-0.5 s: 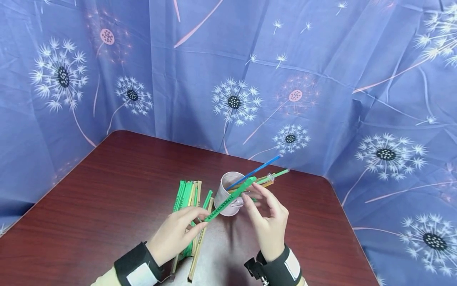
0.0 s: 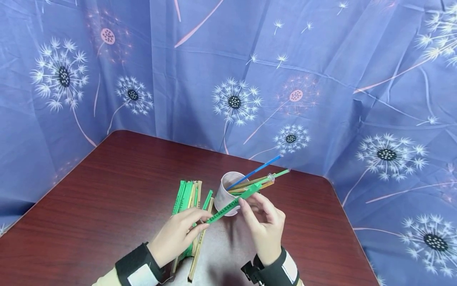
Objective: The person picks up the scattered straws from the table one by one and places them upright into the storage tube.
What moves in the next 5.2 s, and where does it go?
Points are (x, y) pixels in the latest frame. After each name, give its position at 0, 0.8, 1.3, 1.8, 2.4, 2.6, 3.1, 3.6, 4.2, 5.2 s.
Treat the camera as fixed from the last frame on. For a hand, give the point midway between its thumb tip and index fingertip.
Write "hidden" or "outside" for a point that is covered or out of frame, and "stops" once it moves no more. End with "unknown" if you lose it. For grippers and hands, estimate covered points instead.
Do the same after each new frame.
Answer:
green wrapped straw: (234, 203) (255, 191) (262, 186) (256, 189) (249, 192) (247, 192) (249, 192) hidden hidden hidden
green wrapped straw: (200, 220) (200, 221) (197, 215) (201, 215) (202, 211) (203, 209) (209, 201) (224, 185) (245, 194) (257, 184)
left hand: (213, 223) (198, 235) (191, 237) (188, 239) (187, 242) (188, 238) (193, 231) (210, 216) (219, 216) (204, 250)
right hand: (245, 199) (272, 191) (279, 187) (273, 188) (262, 192) (258, 194) (261, 191) (274, 180) (260, 184) (277, 175)

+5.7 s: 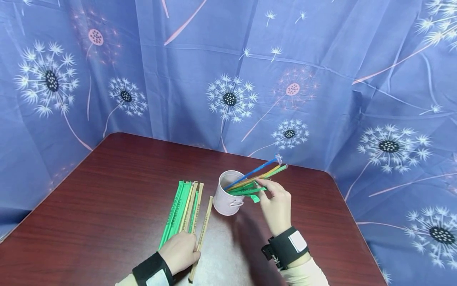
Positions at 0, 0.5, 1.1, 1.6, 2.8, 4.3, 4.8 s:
brown paper-wrapped straw: (202, 236) (203, 218) (235, 194) (240, 195) (254, 180) hidden hidden
green wrapped straw: (170, 218) (170, 218) (170, 218) (170, 218) (171, 218) (215, 194) (227, 198)
left hand: (195, 257) (200, 234) (216, 225) (214, 223) (173, 226) (197, 219) (207, 218)
right hand: (260, 182) (272, 179) (257, 175) (258, 180) (274, 173) (259, 173) (244, 188)

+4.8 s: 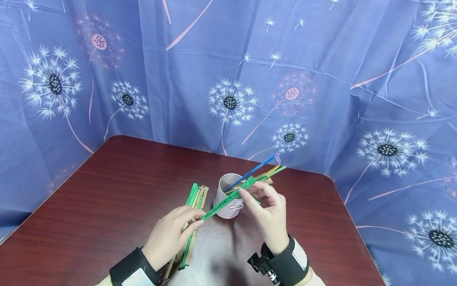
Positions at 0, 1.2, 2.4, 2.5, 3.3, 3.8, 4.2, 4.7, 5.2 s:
green wrapped straw: (228, 199) (259, 178) (248, 186) hidden hidden hidden hidden hidden hidden
green wrapped straw: (179, 220) (179, 220) (183, 214) (186, 209) (226, 197) (240, 186) (256, 174) (247, 184) (246, 187)
left hand: (207, 220) (181, 233) (177, 230) (179, 227) (204, 220) (191, 222) (181, 235) (180, 234) (181, 231)
right hand: (244, 190) (286, 175) (262, 181) (263, 178) (246, 183) (268, 178) (278, 175) (267, 179) (260, 184)

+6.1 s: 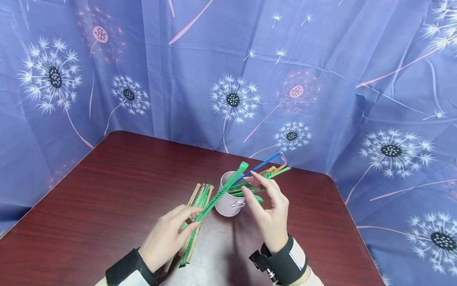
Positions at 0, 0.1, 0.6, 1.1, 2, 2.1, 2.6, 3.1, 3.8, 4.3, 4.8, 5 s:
green wrapped straw: (221, 193) (225, 195) (234, 199) (255, 184) (251, 185) (249, 186) (248, 187) hidden hidden hidden hidden hidden
green wrapped straw: (194, 211) (194, 211) (194, 211) (194, 211) (191, 216) (192, 215) (198, 202) (219, 197) (230, 203) (264, 186) (257, 185) (254, 187)
left hand: (203, 218) (205, 219) (206, 219) (187, 233) (180, 240) (179, 240) (183, 230) (196, 224) (201, 226) (184, 238) (182, 234) (181, 234)
right hand: (250, 182) (249, 184) (252, 191) (282, 179) (267, 180) (264, 181) (263, 180) (254, 177) (251, 194) (282, 179) (278, 177) (274, 178)

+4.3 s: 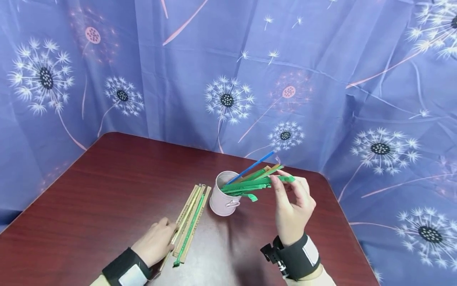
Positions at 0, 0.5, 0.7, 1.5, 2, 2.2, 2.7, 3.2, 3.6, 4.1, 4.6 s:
green wrapped straw: (258, 184) (251, 183) (248, 185) (244, 187) hidden hidden hidden hidden hidden hidden hidden
brown paper-wrapped straw: (181, 218) (181, 218) (180, 218) (191, 204) (211, 196) (217, 197) (222, 201) (239, 183) (245, 181) (250, 178) (244, 181)
yellow straw in clear wrapper: (183, 226) (183, 226) (183, 226) (183, 226) (183, 226) (183, 226) (183, 226) (183, 226) (186, 217) stops
left hand: (180, 239) (177, 235) (177, 234) (180, 229) (192, 225) (197, 223) (200, 223) (187, 227) (178, 239) (173, 240) (174, 242)
right hand: (275, 177) (272, 176) (268, 177) (257, 181) (257, 176) (249, 177) (246, 182) (268, 177) (275, 173) (284, 170) (254, 177)

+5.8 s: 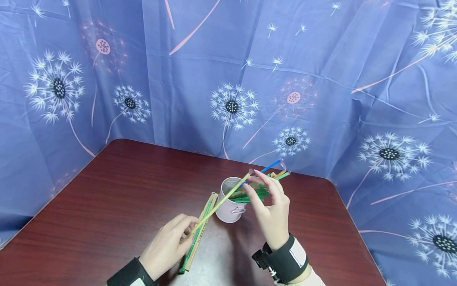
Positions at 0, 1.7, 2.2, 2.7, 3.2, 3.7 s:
yellow straw in clear wrapper: (221, 203) (259, 185) (254, 187) (252, 184) (252, 184) hidden
brown paper-wrapped straw: hidden (196, 226) (198, 219) (196, 222) (205, 208) (221, 206)
left hand: (199, 229) (188, 246) (185, 247) (183, 240) (187, 233) (195, 229)
right hand: (253, 179) (290, 175) (273, 179) (271, 179) (267, 178) (253, 186)

